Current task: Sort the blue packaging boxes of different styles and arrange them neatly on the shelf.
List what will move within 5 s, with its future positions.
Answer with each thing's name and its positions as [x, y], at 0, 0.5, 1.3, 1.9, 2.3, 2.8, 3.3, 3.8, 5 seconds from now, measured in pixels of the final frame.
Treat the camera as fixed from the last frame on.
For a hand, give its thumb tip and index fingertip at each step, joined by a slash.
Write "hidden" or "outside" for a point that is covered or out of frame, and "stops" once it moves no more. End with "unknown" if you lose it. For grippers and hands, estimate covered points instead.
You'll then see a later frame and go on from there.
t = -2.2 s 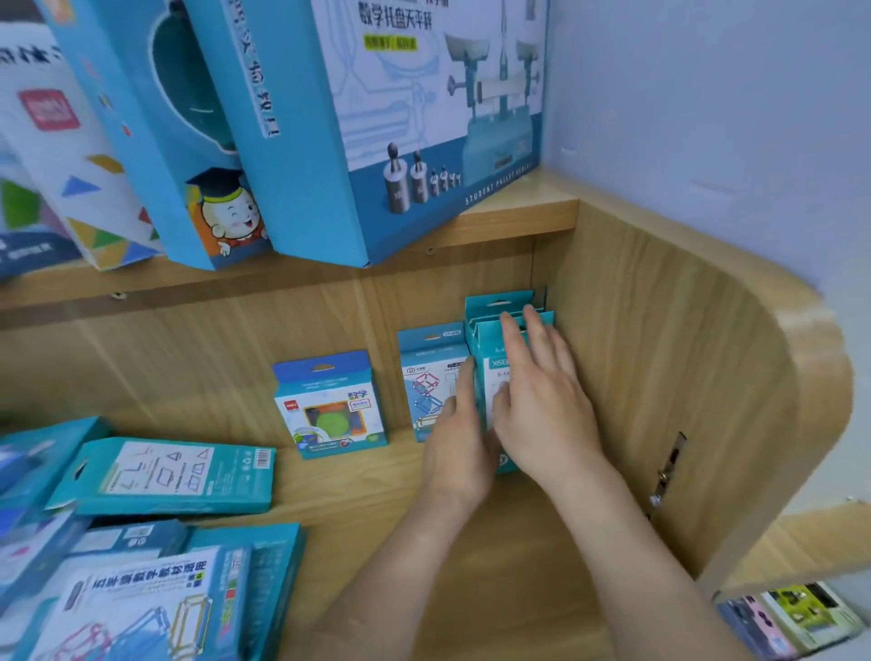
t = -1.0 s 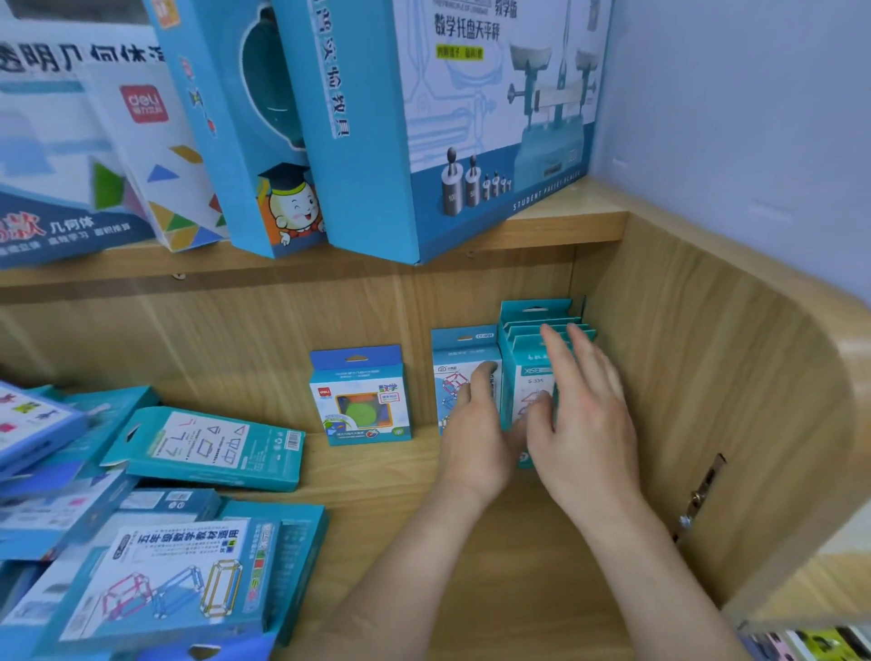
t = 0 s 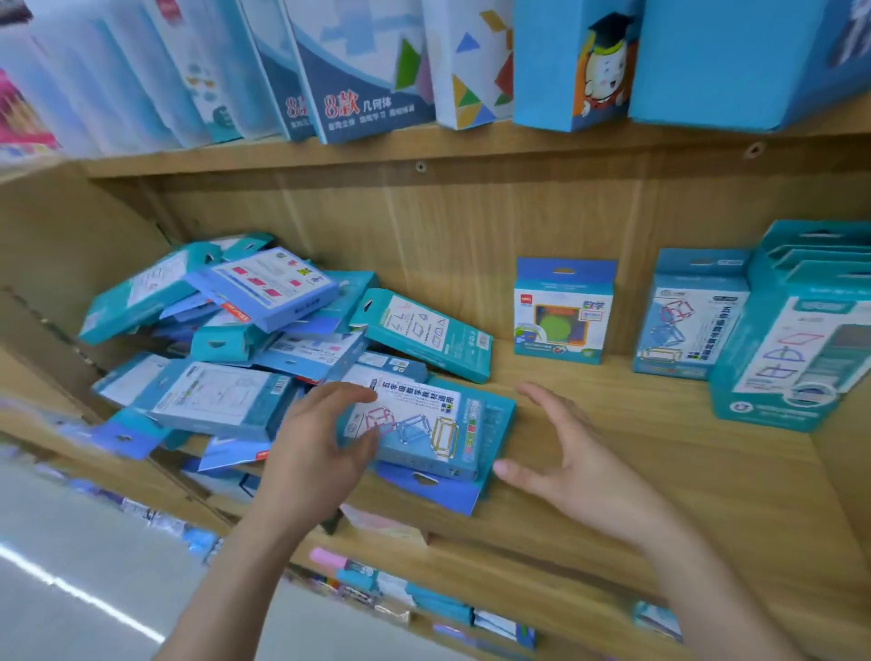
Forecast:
blue box with wireframe prism pictures: [408, 424] [395, 422] [333, 380] [244, 390] [254, 391] [287, 376] [335, 392] [348, 408] [365, 406]
teal magnetic geometry box: [425, 334] [425, 334] [425, 334] [411, 325] [410, 287] [433, 327] [450, 378] [457, 411] [799, 407]
left hand: [375, 430]/[378, 397] [340, 435]/[335, 407] [322, 391]/[321, 376] [214, 402]/[212, 389] [237, 405]/[227, 386] [259, 368]/[265, 352] [321, 345]/[336, 341] [361, 417]/[366, 390] [752, 415]/[736, 390]
right hand: [493, 467]/[509, 381] [403, 475]/[425, 359] [352, 417]/[412, 322] [380, 354]/[403, 305] [413, 287]/[414, 270] [440, 276]/[440, 264] [456, 320]/[452, 301] [463, 350]/[463, 334] [756, 472]/[855, 387]

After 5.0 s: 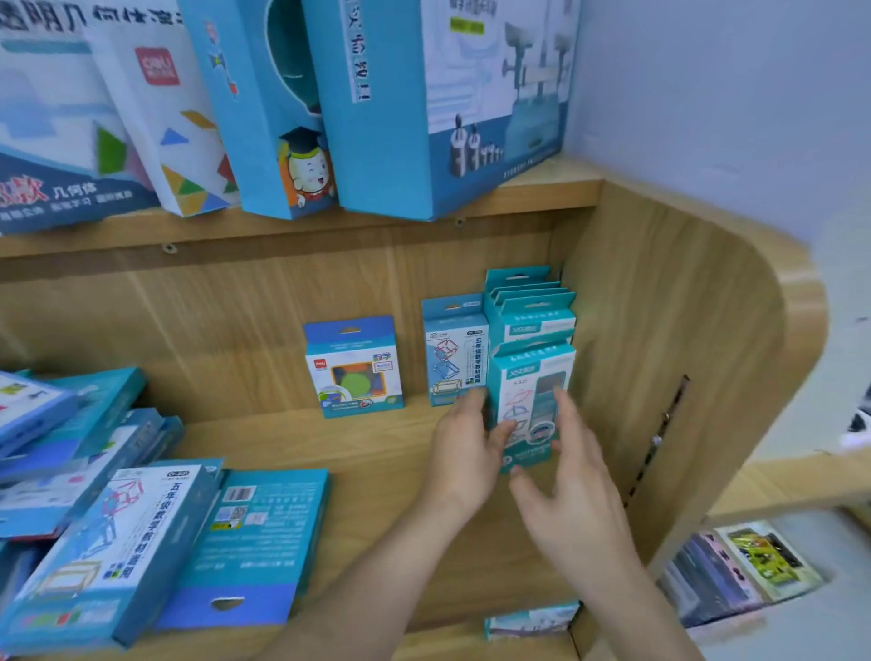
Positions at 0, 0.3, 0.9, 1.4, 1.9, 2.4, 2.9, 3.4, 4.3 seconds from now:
blue box with wireframe prism pictures: [116, 548] [116, 548] [116, 548] [116, 548] [113, 529] [260, 559] [378, 508] [430, 494] [439, 485]
teal magnetic geometry box: [532, 406] [540, 375] [541, 367] [541, 375] stops
blue-topped box with green disc window: [252, 545] [252, 545] [252, 545] [252, 545] [252, 545] [252, 545] [268, 527] [286, 558] [289, 533]
left hand: [508, 422]/[495, 404] [516, 394]/[490, 362] [489, 427]/[493, 381] [303, 495]/[328, 460] [124, 563]/[59, 546] [300, 657]/[227, 546] [213, 658]/[247, 583] [244, 481]/[246, 485] [273, 567]/[246, 525]
right hand: [511, 469]/[547, 386] [527, 425]/[526, 372] [525, 381]/[529, 320] [402, 435]/[388, 394] [275, 565]/[264, 523] [236, 591]/[249, 543] [384, 533]/[390, 490] [432, 530]/[439, 485] [452, 505]/[458, 465]

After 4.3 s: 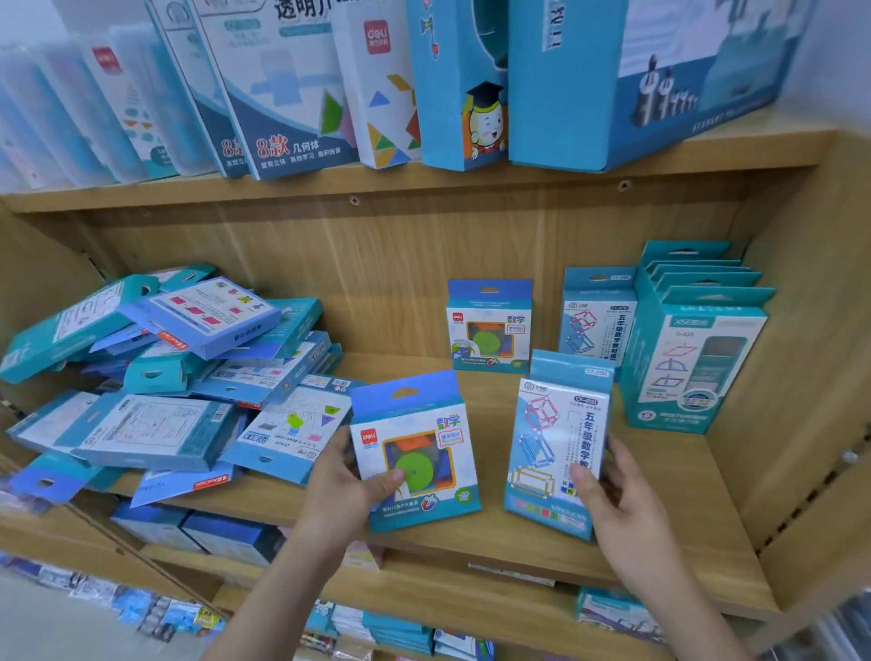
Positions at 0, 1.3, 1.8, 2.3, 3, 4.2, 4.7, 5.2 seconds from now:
blue box with wireframe prism pictures: [558, 444] [546, 431] [553, 427] [577, 361] [598, 346] stops
blue-topped box with green disc window: [415, 452] [490, 341] [491, 338] [491, 338] [491, 338] [496, 339] [496, 332] [494, 339]
left hand: [402, 473]/[386, 434] [468, 353]/[462, 344] [505, 401]/[503, 372] [561, 386]/[548, 361] [578, 358]/[553, 367] [485, 342]/[472, 283] [479, 349]/[479, 293] [333, 432]/[334, 371]
right hand: [568, 468]/[581, 431] [558, 462]/[567, 423] [569, 449]/[574, 407] [629, 458]/[660, 397] [626, 431]/[649, 369] [514, 386]/[529, 322] [498, 342]/[532, 282] [446, 339]/[462, 270]

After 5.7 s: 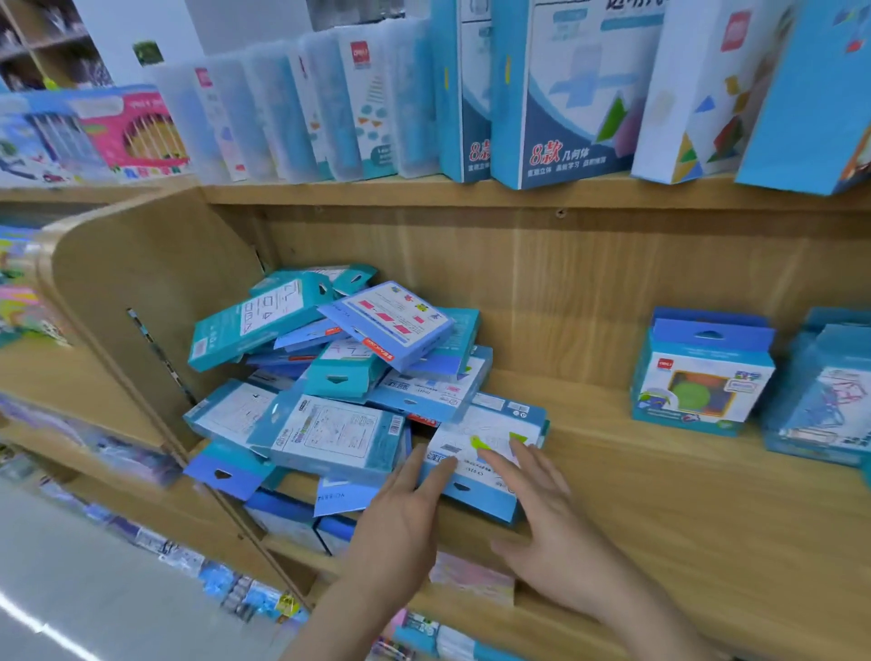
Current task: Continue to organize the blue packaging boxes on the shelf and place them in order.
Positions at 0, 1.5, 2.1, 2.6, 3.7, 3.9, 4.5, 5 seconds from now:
teal magnetic geometry box: [261, 318] [271, 314] [223, 341] [201, 437] [422, 368] [420, 362] [311, 379] [287, 400]
teal magnetic geometry box: [331, 277] [331, 277] [331, 277] [331, 277] [310, 283] [308, 267] [179, 383] [241, 421]
left hand: [422, 501]/[454, 442] [247, 335]/[249, 294] [152, 351]/[182, 338] [71, 314]/[106, 370] [339, 281]/[341, 279] [289, 247]/[293, 262] [74, 279]/[97, 269] [156, 319]/[168, 329]
right hand: [488, 529]/[474, 437] [306, 335]/[306, 282] [202, 311]/[185, 299] [176, 401]/[164, 376] [406, 278]/[395, 271] [402, 281]/[389, 272] [271, 283]/[251, 272] [194, 299]/[204, 287]

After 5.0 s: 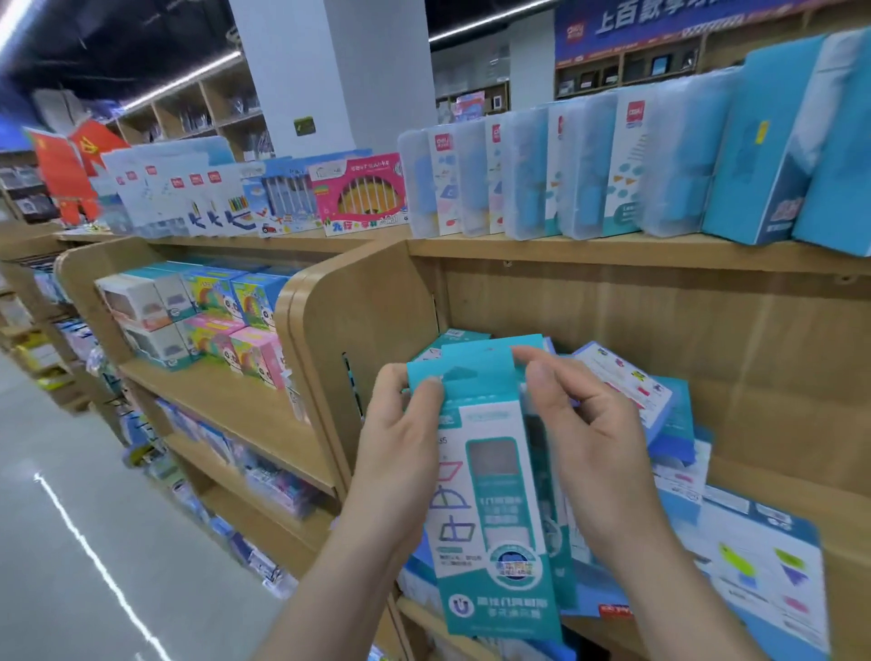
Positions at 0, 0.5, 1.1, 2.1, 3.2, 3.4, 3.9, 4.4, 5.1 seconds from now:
teal magnetic geometry box: [544, 477] [549, 504] outside outside outside outside outside outside outside
teal magnetic geometry box: [487, 493] [553, 522] outside outside outside outside outside hidden outside
left hand: [436, 377]/[442, 387] [555, 457]/[519, 380] outside outside outside outside outside outside outside
right hand: [520, 366]/[502, 350] [562, 405]/[581, 341] [808, 612]/outside outside outside outside outside unknown

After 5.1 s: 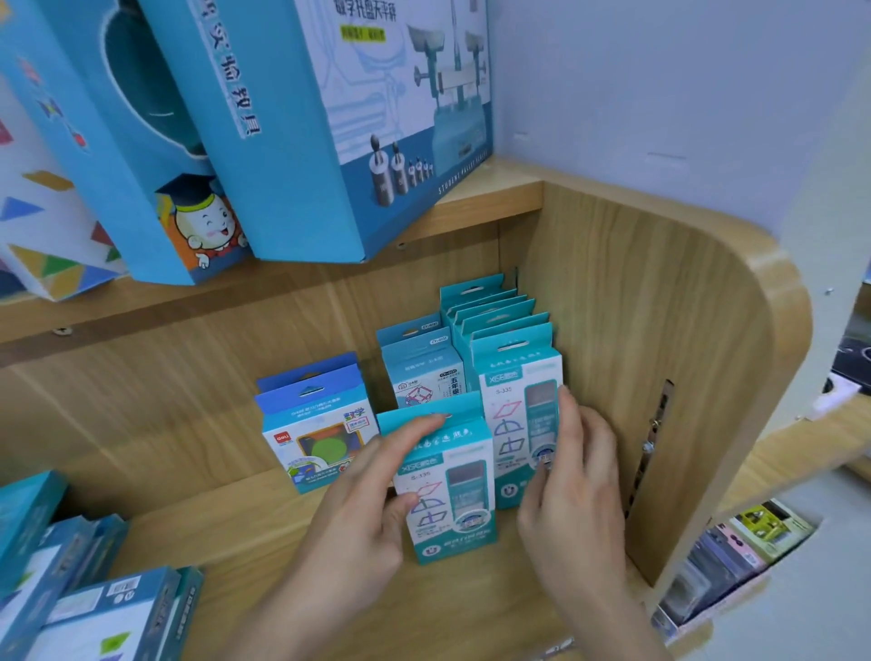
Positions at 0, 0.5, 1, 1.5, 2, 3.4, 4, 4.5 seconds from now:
teal magnetic geometry box: [442, 480] [501, 452] [534, 418] [542, 414] [526, 400] [458, 466] hidden hidden
teal magnetic geometry box: [521, 416] [541, 364] [541, 364] hidden hidden hidden hidden hidden
left hand: [411, 489]/[446, 418] [470, 444]/[489, 358] [535, 432]/[502, 342] [525, 440]/[483, 346] [487, 483]/[470, 422] outside outside outside
right hand: [536, 475]/[557, 390] [495, 484]/[547, 404] [510, 498]/[547, 409] [518, 480]/[547, 396] [506, 401]/[517, 321] [263, 606]/[218, 588] outside outside

